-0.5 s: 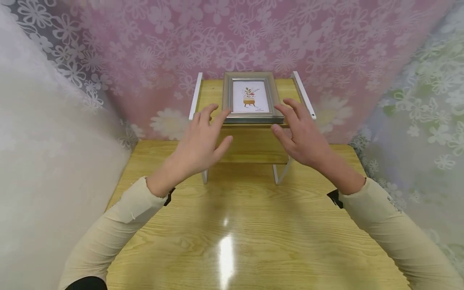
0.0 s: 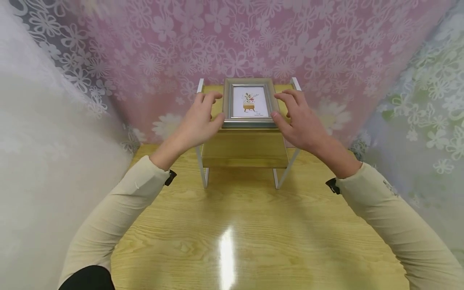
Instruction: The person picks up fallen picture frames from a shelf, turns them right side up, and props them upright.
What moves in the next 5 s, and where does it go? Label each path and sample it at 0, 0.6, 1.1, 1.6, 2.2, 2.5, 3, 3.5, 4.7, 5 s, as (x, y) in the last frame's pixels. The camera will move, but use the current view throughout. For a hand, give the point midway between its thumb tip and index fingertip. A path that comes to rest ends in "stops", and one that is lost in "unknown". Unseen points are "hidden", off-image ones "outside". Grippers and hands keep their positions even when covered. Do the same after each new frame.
beige picture frame with flower print: (250, 101) (250, 101) (250, 101) (249, 102) (249, 100) (250, 99) (252, 92) (250, 88) (250, 82) (251, 83)
right hand: (279, 104) (281, 93) (280, 97) (279, 104) (278, 102) (277, 101) (283, 95) (285, 91) (284, 97) (284, 97)

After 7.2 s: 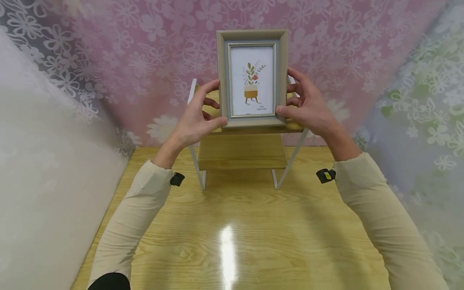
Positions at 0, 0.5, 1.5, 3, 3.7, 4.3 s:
beige picture frame with flower print: (252, 81) (255, 79) (263, 74) (270, 71) stops
left hand: (229, 101) (231, 99) (241, 101) (248, 106) (246, 105) (242, 103)

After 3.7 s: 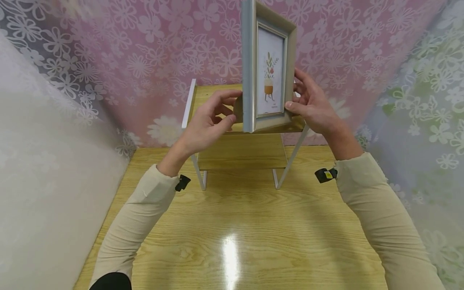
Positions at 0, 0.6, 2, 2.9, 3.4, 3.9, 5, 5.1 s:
beige picture frame with flower print: (270, 70) (270, 70) (273, 70) (270, 73) (268, 72) (268, 71) (262, 74) (261, 75)
left hand: (243, 105) (239, 103) (234, 98) (229, 98) (230, 99) (228, 93) (239, 92) (238, 92)

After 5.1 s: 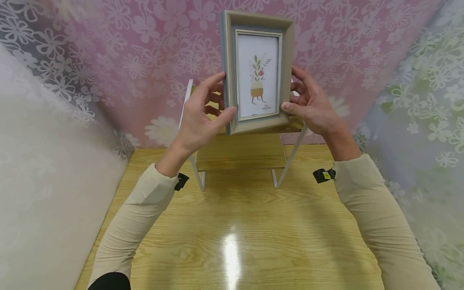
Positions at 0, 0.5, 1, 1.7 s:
beige picture frame with flower print: (258, 75) (253, 75) (249, 76) (245, 79)
left hand: (235, 93) (226, 91) (221, 92) (218, 95)

